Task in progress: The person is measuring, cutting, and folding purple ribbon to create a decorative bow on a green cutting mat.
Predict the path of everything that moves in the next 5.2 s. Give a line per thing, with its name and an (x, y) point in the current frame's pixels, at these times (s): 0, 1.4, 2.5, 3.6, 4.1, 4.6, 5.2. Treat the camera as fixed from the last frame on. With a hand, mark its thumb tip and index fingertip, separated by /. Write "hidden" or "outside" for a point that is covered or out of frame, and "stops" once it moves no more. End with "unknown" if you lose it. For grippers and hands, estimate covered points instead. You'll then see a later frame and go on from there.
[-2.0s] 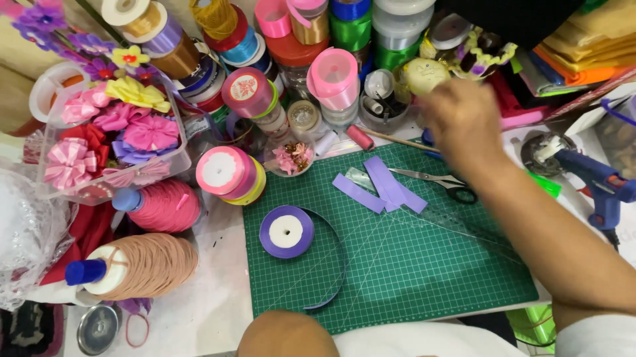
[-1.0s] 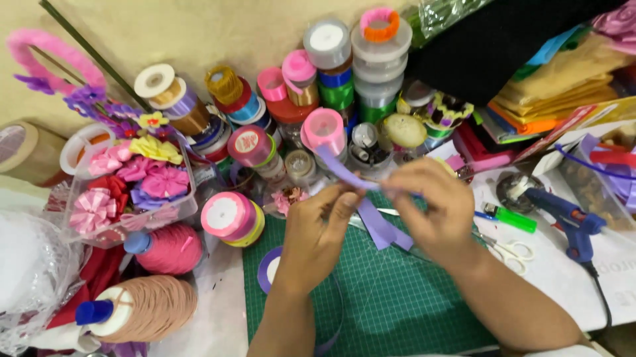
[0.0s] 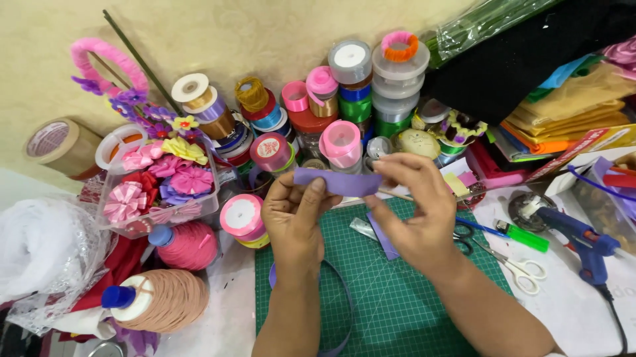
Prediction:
short purple ribbon strip: (338, 182) (359, 191) (374, 189) (359, 184) stops
left hand: (318, 181)/(314, 174) (361, 200)/(334, 152) (365, 203)/(370, 202) (358, 184)/(348, 179) (359, 184)/(341, 176) (352, 182)/(317, 159) (359, 185)/(312, 154)
right hand: (364, 192)/(377, 163) (368, 202)/(365, 194) (379, 190)/(383, 181) (369, 195)/(366, 186) stops

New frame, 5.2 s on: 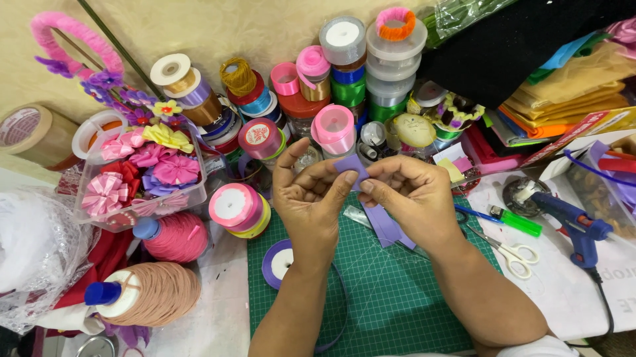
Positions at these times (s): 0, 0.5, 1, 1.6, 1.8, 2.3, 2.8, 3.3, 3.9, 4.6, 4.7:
short purple ribbon strip: (353, 170) (355, 171) (348, 165) (349, 164) (351, 163) (354, 163) (345, 164) (345, 163) (351, 166) (373, 164) (372, 175)
left hand: (354, 173)/(304, 141) (357, 173)/(307, 138) (346, 167)/(301, 137) (348, 166)/(301, 140) (353, 165)/(305, 138) (358, 167)/(312, 137) (346, 162)/(312, 134) (342, 163)/(315, 142) (347, 164)/(329, 143) (364, 173)/(356, 166) (344, 161)/(356, 166)
right hand: (363, 184)/(364, 172) (376, 169)/(365, 175) (354, 187)/(357, 169) (357, 176)/(358, 167) (359, 173)/(359, 163) (360, 171)/(360, 167) (373, 161)/(364, 164) (354, 176)/(359, 164) (367, 174)/(358, 158) (382, 163)/(381, 165) (386, 160)/(384, 161)

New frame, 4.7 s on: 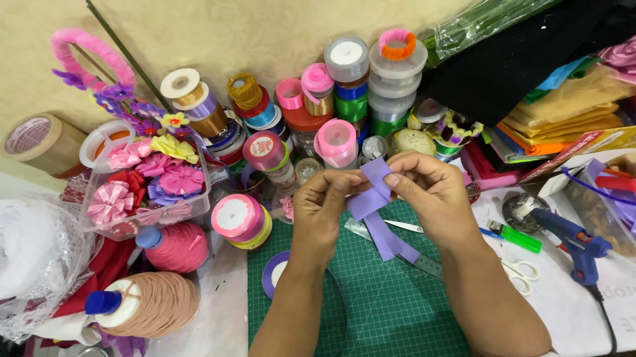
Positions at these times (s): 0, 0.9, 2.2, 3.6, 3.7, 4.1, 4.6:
short purple ribbon strip: (374, 189) (371, 187) (369, 185) (370, 176) (372, 174) (377, 201) (365, 196)
left hand: (347, 176)/(358, 181) (382, 201)/(357, 163) (367, 186)/(340, 156) (363, 183)/(320, 156) (367, 185)/(325, 158) (376, 198)/(346, 152) (367, 186)/(345, 152)
right hand: (388, 175)/(386, 176) (376, 177)/(380, 174) (375, 181)/(378, 173) (373, 178)/(376, 175) (371, 176)/(377, 171) (377, 205)/(377, 171) (369, 197)/(373, 155)

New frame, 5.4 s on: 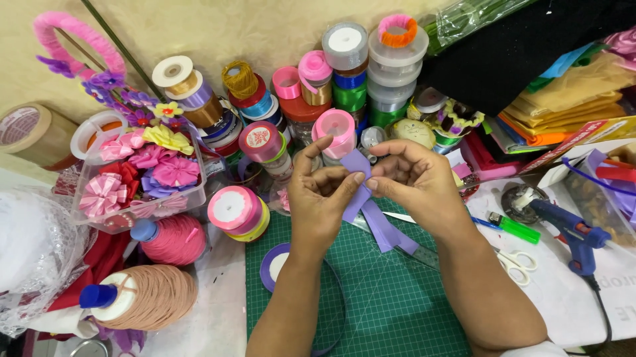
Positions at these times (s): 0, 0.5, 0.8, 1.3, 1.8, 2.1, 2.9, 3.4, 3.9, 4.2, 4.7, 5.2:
short purple ribbon strip: (359, 182) (359, 183) (360, 182) (363, 180) (364, 177) (361, 177) (357, 177) (351, 181) (347, 188) (347, 189) (347, 184) (347, 179)
left hand: (362, 175)/(330, 138) (362, 173)/(327, 137) (364, 175)/(323, 133) (367, 180)/(325, 134) (367, 187)/(327, 136) (366, 190)/(327, 135) (362, 183)/(320, 130) (354, 184)/(316, 129) (348, 187)/(318, 133) (350, 191)/(321, 134) (348, 187)/(317, 135) (355, 190)/(317, 128)
right hand: (366, 183)/(370, 149) (366, 179)/(371, 150) (365, 176)/(366, 159) (373, 169)/(370, 165) (367, 175)/(369, 164) (366, 181)/(367, 165) (361, 190)/(362, 163) (357, 194)/(357, 187) (354, 190)/(352, 192) (354, 189)/(353, 192) (358, 186)/(357, 186) (362, 178)/(363, 170)

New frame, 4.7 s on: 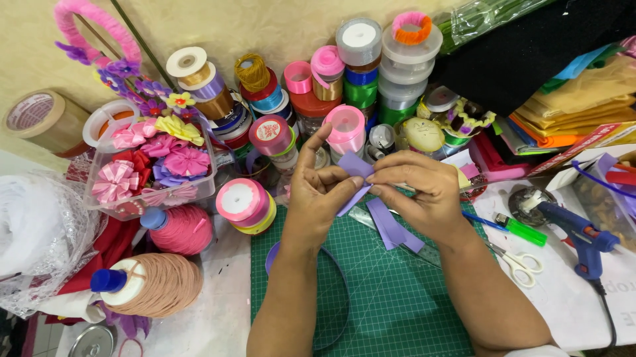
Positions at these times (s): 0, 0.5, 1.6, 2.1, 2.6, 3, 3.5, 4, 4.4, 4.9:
short purple ribbon strip: (358, 178) (358, 174) (357, 167) (356, 169) (357, 169) (362, 173) (358, 170) (366, 175) (378, 178) (376, 167)
left hand: (358, 181)/(329, 129) (366, 184)/(330, 121) (361, 171)/(339, 141) (366, 175)/(330, 137) (360, 170)/(325, 133) (363, 174)/(334, 136) (359, 170)/(323, 133) (369, 178)/(342, 140) (370, 171)/(335, 135) (374, 178)/(343, 138)
right hand: (369, 180)/(368, 180) (373, 173)/(374, 165) (374, 174)/(383, 159) (367, 178)/(373, 161) (365, 184)/(371, 159) (361, 192)/(368, 159) (367, 191)/(368, 164) (375, 187)/(374, 177) (373, 183)/(374, 180) (375, 174)/(378, 170)

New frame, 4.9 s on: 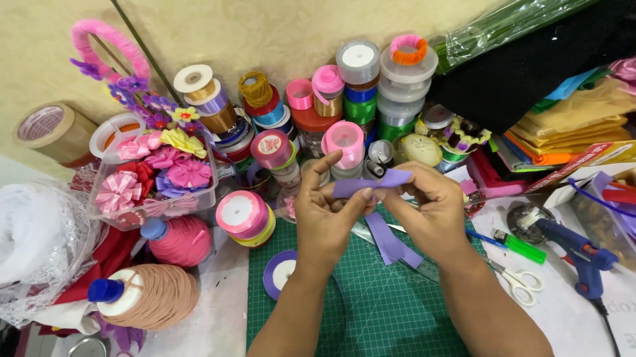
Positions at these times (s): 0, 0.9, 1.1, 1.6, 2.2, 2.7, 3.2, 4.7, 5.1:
short purple ribbon strip: (373, 183) (380, 185) (380, 185) (378, 185) (384, 194) (377, 197) (379, 191) (363, 186) (362, 188)
left hand: (371, 194)/(340, 155) (377, 198)/(344, 156) (380, 200)/(344, 155) (374, 198)/(335, 152) (375, 214)/(376, 178) (382, 219)/(377, 210) (382, 197)/(373, 194) (365, 185)/(329, 160) (364, 186)/(327, 159)
right hand: (371, 190)/(374, 186) (373, 192)/(376, 186) (382, 191)/(389, 185) (380, 194)/(379, 187) (385, 199)/(384, 196) (381, 213)/(379, 213) (379, 206)/(382, 208) (374, 202)/(367, 202) (371, 204)/(366, 204)

